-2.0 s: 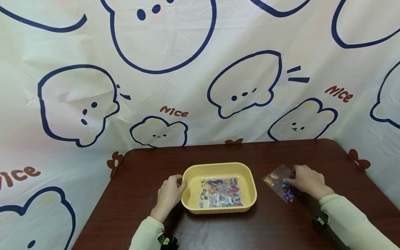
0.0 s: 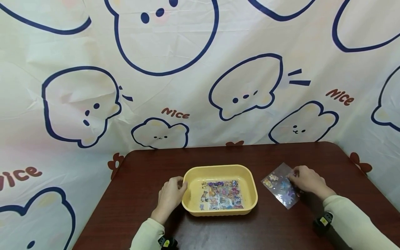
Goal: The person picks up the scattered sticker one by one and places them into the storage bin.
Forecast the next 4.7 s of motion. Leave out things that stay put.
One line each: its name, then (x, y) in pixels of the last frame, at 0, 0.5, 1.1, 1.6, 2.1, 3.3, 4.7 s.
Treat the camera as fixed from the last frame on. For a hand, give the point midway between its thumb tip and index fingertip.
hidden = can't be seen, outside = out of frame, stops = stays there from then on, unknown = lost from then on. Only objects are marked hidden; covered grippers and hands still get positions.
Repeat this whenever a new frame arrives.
clear sticker sheet with colorful ponies: (283, 185) (284, 183) (281, 178) (281, 175) (281, 171) (273, 165) (252, 172)
right hand: (287, 175) (290, 178) (288, 175) (288, 174) (288, 169) (279, 163) (257, 168)

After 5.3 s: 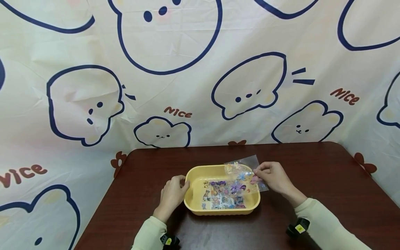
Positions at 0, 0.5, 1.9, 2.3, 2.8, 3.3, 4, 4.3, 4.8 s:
clear sticker sheet with colorful ponies: (245, 176) (239, 179) (226, 190) (223, 192) (222, 194) stops
right hand: (251, 172) (245, 175) (227, 181) (224, 184) (223, 187) (223, 188) (225, 185) (227, 192) (226, 189)

